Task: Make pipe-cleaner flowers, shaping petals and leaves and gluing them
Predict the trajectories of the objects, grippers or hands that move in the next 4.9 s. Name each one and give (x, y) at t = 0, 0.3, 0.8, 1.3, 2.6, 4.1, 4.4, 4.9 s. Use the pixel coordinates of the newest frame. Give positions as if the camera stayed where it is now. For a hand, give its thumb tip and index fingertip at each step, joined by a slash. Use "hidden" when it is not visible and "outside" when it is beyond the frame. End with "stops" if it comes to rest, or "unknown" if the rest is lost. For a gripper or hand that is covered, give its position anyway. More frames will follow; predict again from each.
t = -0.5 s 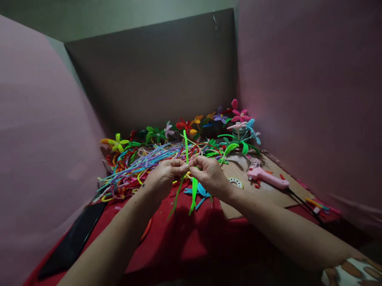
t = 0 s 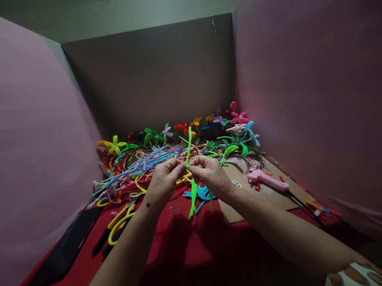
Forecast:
bright green pipe-cleaner bundle: (187, 163) (186, 164) (178, 173) (175, 174) (173, 176) (188, 193) (189, 197) (190, 189)
left hand: (188, 166)/(187, 172) (187, 166)/(184, 173) (177, 169)/(172, 174) (173, 169)/(169, 173) (170, 170)/(166, 174) (186, 177)/(181, 181) (185, 176)/(181, 180) (183, 172)/(180, 174)
right hand: (188, 168)/(192, 171) (186, 170)/(190, 175) (184, 186)/(194, 193) (186, 189)/(194, 195) (186, 193)/(193, 197) (189, 170)/(182, 164) (186, 174)/(185, 176) (183, 176)/(183, 180)

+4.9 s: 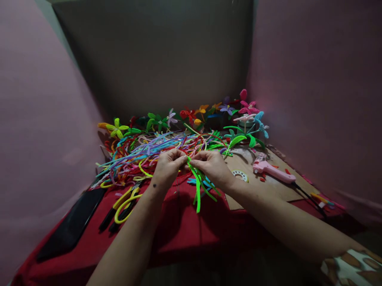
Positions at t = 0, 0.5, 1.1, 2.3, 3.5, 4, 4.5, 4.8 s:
bright green pipe-cleaner bundle: (196, 175) (200, 176) (196, 178) (191, 170) (202, 172) (204, 172) (204, 175) (205, 176)
left hand: (190, 158)/(187, 160) (190, 159)/(188, 161) (187, 155)/(184, 158) (181, 154)/(174, 160) (189, 156)/(183, 159) (189, 156)/(185, 157) (191, 156)/(188, 161) (193, 158)/(189, 162)
right hand: (190, 161)/(189, 166) (190, 166)/(193, 173) (187, 173)/(184, 175) (202, 184)/(196, 185) (190, 166)/(192, 163) (191, 165)/(191, 161) (191, 161)/(192, 164) (192, 167)/(194, 172)

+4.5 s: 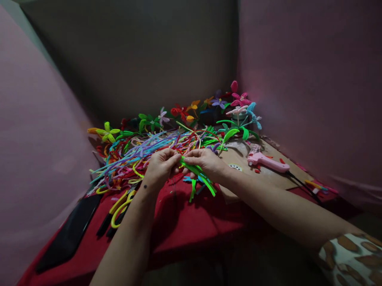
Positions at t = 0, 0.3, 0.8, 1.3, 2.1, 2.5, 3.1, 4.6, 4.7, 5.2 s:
bright green pipe-cleaner bundle: (197, 172) (198, 173) (190, 175) (185, 166) (183, 163) (183, 164) (179, 159) (183, 162) (183, 162) (186, 166)
left hand: (183, 155)/(180, 160) (184, 157)/(181, 161) (179, 155)/(175, 159) (170, 150)/(167, 154) (175, 150)/(172, 155) (177, 150)/(174, 155) (171, 150)/(168, 151) (180, 152)/(176, 158) (180, 152)/(177, 155) (180, 151)/(176, 154)
right hand: (183, 160)/(184, 162) (184, 166)/(187, 171) (184, 175)/(185, 177) (188, 174)/(185, 177) (191, 179)/(180, 175) (185, 175)/(179, 173) (179, 161)/(179, 171) (181, 162)/(180, 171) (182, 163)/(179, 171) (183, 160)/(182, 164)

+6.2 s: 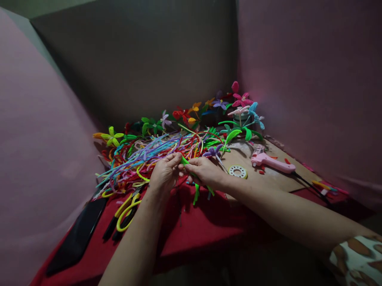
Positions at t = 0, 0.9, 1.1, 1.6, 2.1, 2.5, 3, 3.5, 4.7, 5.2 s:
bright green pipe-cleaner bundle: (190, 167) (195, 176) (196, 176) (194, 176) (199, 177) (195, 179) (191, 172) (191, 175) (200, 180) (192, 173)
left hand: (185, 156)/(183, 159) (186, 155)/(182, 159) (186, 156)/(182, 159) (185, 155)/(180, 161) (187, 158)/(187, 159) (182, 156)/(180, 161) (176, 154)/(176, 153) (177, 154)/(175, 158) (186, 157)/(184, 166) (177, 151)/(175, 160)

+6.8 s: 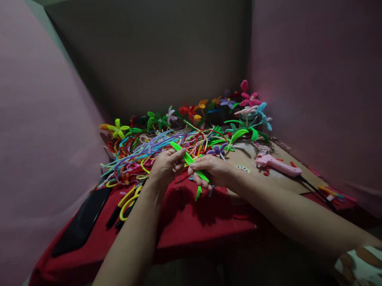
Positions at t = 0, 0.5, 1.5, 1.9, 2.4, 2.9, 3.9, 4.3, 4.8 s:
bright green pipe-cleaner bundle: (189, 160) (191, 162) (192, 165) (192, 165) (191, 168) (193, 165) (189, 169) (190, 168) (192, 163)
left hand: (187, 150)/(183, 158) (192, 152)/(185, 164) (195, 158)/(189, 162) (188, 152)/(186, 156) (185, 151)/(185, 153) (188, 151)/(185, 162) (179, 147)/(180, 151) (178, 145)/(178, 150) (195, 160)/(192, 163)
right hand: (191, 167)/(189, 173) (190, 166)/(189, 170) (189, 171)/(189, 172) (189, 170)/(191, 172) (190, 174)/(189, 177) (191, 171)/(193, 174) (190, 177)/(190, 179) (190, 174)/(190, 177) (191, 170)/(189, 172)

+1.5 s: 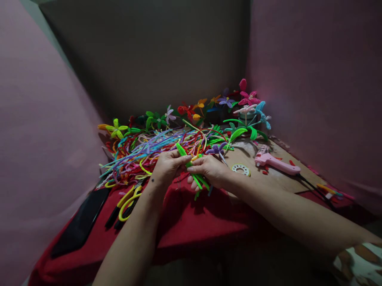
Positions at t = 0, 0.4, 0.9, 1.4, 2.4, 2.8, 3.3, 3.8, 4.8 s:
left hand: (194, 157)/(187, 162) (187, 152)/(185, 156) (184, 150)/(184, 153) (187, 151)/(183, 161) (177, 147)/(179, 150) (176, 145)/(177, 149) (193, 159)/(191, 163) (194, 159)/(188, 164) (183, 151)/(182, 154)

